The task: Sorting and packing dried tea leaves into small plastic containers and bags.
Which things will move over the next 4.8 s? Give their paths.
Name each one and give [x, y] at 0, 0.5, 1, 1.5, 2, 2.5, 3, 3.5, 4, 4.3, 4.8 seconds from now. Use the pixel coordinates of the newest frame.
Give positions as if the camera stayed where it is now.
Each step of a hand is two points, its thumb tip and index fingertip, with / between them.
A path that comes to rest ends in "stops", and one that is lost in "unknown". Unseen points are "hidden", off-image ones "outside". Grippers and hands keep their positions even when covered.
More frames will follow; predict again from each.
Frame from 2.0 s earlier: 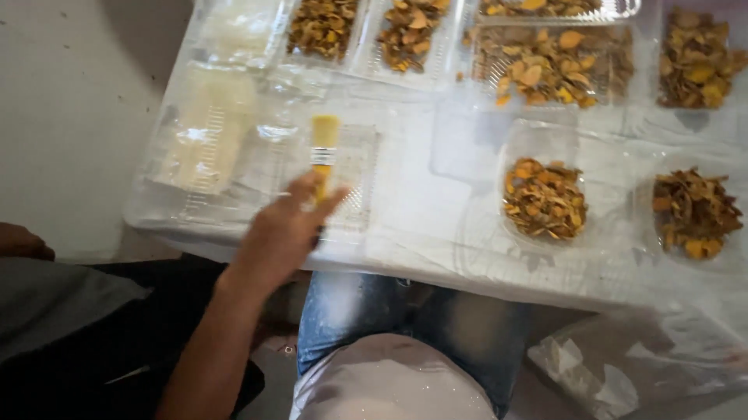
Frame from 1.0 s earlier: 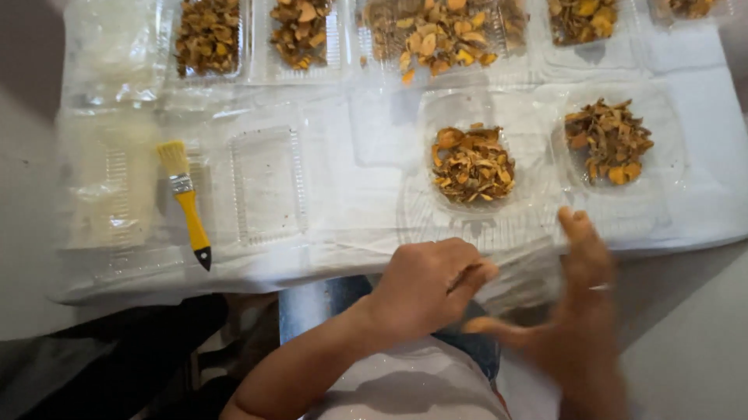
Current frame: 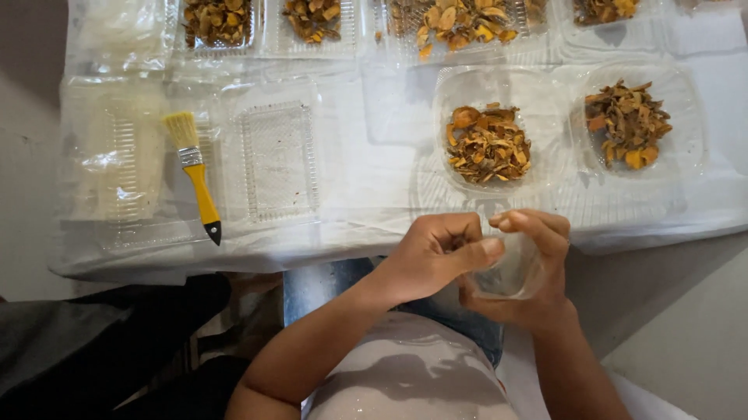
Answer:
small clear plastic bag: [508, 259] [550, 258] [515, 204] [476, 146] [451, 158] [434, 152] [433, 143] [452, 144] [443, 153] [519, 140] [487, 142]
clear hinged container with two rounded halves: [559, 135] [559, 135] [473, 152] [453, 162] stops
bunch of dried orange-brown leaves: [489, 145] [489, 145] [489, 145] [402, 178] [394, 179] [380, 169] [404, 148] [411, 152] [407, 162] [442, 158] [490, 152]
left hand: [494, 245]/[471, 262] [513, 242]/[499, 210] [391, 228]/[376, 214] [394, 197]/[417, 173] [380, 185]/[394, 184] [381, 168]/[381, 166] [395, 132]/[410, 123] [405, 146]/[407, 134] [413, 154]/[406, 154] [381, 154]/[385, 125] [386, 194]/[405, 183]
right hand: [456, 259]/[517, 208] [514, 257]/[559, 209] unknown

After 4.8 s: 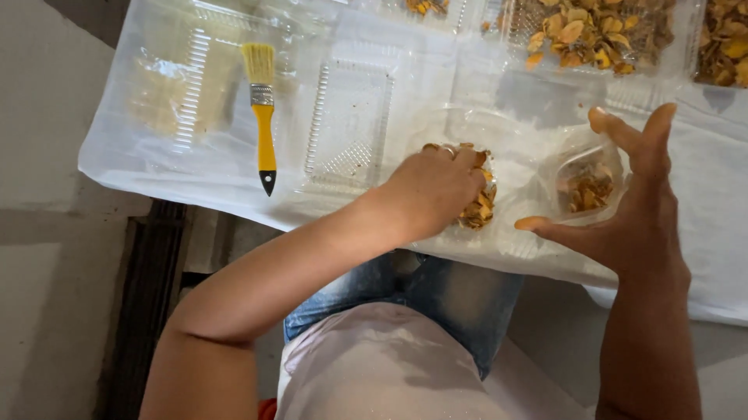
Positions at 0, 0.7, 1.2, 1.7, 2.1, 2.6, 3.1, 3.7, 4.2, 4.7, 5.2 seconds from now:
small clear plastic bag: [584, 178] [537, 173] [518, 169] [534, 176] [535, 174] [622, 181] [575, 178] [526, 172] [549, 164] [582, 167] [570, 168]
bunch of dried orange-brown leaves: [587, 190] [468, 180] [504, 183] [520, 173] [530, 179] [623, 187] [575, 182] [513, 164] [539, 149] [575, 170] [566, 170]
left hand: [441, 195]/[462, 189] [455, 176]/[459, 173] [476, 184]/[492, 164] [513, 184]/[533, 160] [498, 168]/[499, 170] [462, 196]/[485, 177] [466, 200]/[475, 201] [447, 168]/[479, 165] [540, 168]/[533, 156] [472, 166]/[493, 161] [456, 215]/[490, 214]
right hand: [528, 232]/[629, 118] [498, 230]/[593, 103] [464, 206]/[560, 112] [483, 221]/[600, 99] [493, 231]/[621, 102] [550, 228]/[684, 117] [522, 227]/[589, 119] [478, 215]/[547, 117] [488, 203]/[641, 92] [517, 218]/[707, 100] [508, 213]/[670, 100]

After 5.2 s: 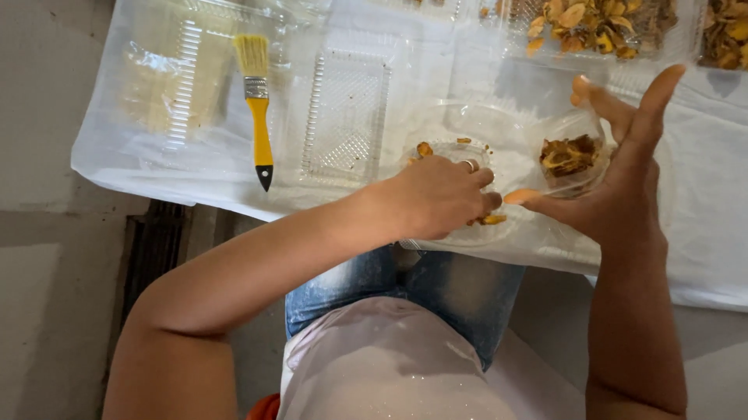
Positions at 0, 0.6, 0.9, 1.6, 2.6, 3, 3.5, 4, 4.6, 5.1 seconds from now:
small clear plastic bag: [573, 154] [556, 159] [531, 159] [557, 154] [566, 169] [556, 156] [561, 154] [552, 158] [569, 153] [620, 149]
bunch of dried orange-brown leaves: [569, 156] [553, 160] [528, 170] [551, 155] [562, 188] [560, 162] [564, 160] [551, 167] [563, 153] [612, 157]
left hand: [457, 205]/[491, 203] [457, 168]/[463, 179] [470, 156]/[481, 168] [513, 141]/[530, 139] [566, 243]/[597, 161] [436, 207]/[445, 158] [445, 188]/[452, 195] [483, 152]/[470, 161] [538, 157]/[588, 119] [473, 170]/[487, 162]
right hand: [509, 202]/[677, 81] [504, 207]/[611, 91] [475, 210]/[560, 93] [497, 198]/[683, 85] [526, 185]/[690, 128] [511, 186]/[632, 87] [511, 184]/[623, 94] [502, 201]/[640, 86] [518, 159]/[672, 82] [538, 178]/[681, 102]

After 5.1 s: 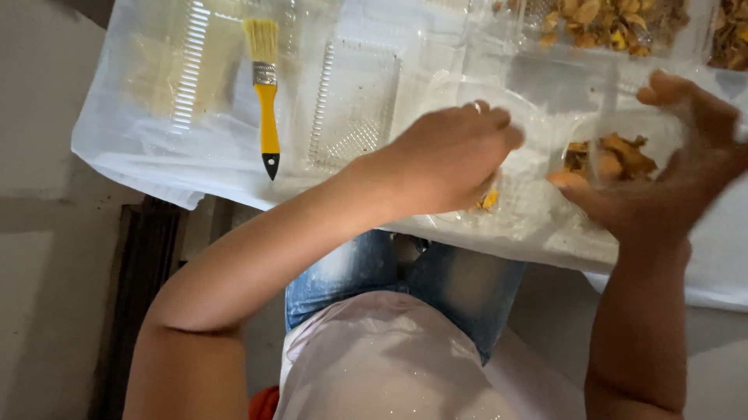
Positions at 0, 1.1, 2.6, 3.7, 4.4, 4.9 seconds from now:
small clear plastic bag: [631, 152] [577, 157] [633, 166] [592, 159] stops
bunch of dried orange-brown leaves: [623, 160] [575, 165] [629, 172] [596, 165] stops
left hand: [482, 169]/[496, 162] [449, 197]/[459, 208] [438, 159]/[463, 160] [456, 190]/[472, 199] [452, 187]/[454, 201] [458, 196]/[457, 207]
right hand: [547, 179]/[696, 106] [510, 186]/[681, 100] [551, 181]/[742, 129] [525, 177]/[725, 126] stops

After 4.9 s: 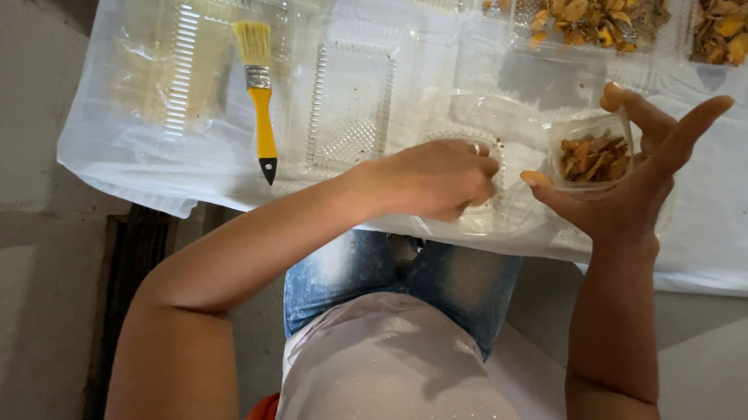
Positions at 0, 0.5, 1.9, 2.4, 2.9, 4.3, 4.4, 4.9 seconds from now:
left hand: [456, 191]/[455, 202] [447, 204]/[457, 200] [578, 147]/[638, 124] [551, 161]/[601, 144] [458, 151]/[479, 145] [452, 177]/[473, 172] [455, 190]/[479, 186] [438, 201]/[449, 212]
right hand: [525, 165]/[717, 115] [521, 171]/[703, 114] [524, 153]/[694, 104] [519, 159]/[699, 100] [517, 176]/[715, 102] [520, 166]/[708, 106] [518, 169]/[701, 109] [517, 172]/[698, 105]

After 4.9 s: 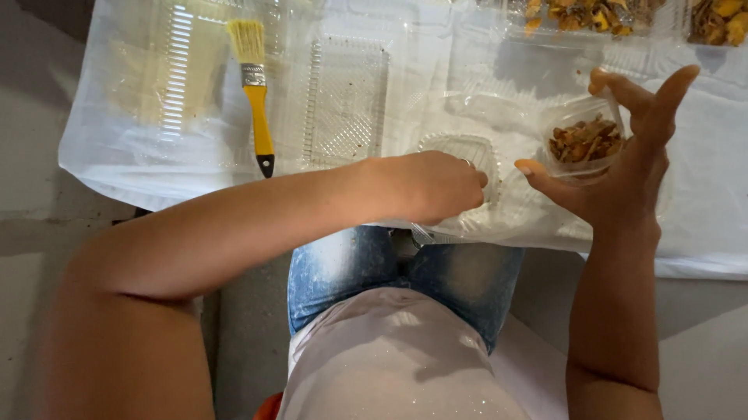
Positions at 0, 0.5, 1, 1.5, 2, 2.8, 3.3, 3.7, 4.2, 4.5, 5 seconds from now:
small clear plastic bag: [583, 136] [581, 137] [581, 138] [588, 141] [555, 140] [556, 137] [577, 137] [576, 138] [572, 139] [569, 139] [565, 140]
bunch of dried orange-brown leaves: [584, 140] [584, 139] [583, 142] [589, 142] [552, 145] [551, 142] [573, 141] [572, 143] [569, 144] [565, 143] [560, 144]
left hand: [438, 193]/[449, 204] [433, 194]/[443, 207] [452, 188]/[455, 198] [566, 116]/[568, 133] [432, 179]/[440, 176] [432, 176]/[436, 183] [437, 177]/[449, 168] [441, 183]/[435, 175] [431, 174]/[440, 167] [444, 174]/[451, 169] [445, 183]/[448, 171]
right hand: [515, 161]/[694, 82] [517, 161]/[677, 78] [518, 162]/[663, 82] [524, 147]/[700, 88] [496, 167]/[640, 81] [498, 165]/[625, 83] [515, 158]/[649, 86] [516, 160]/[653, 84] [514, 160]/[644, 84] [510, 162]/[637, 85] [507, 163]/[628, 86]

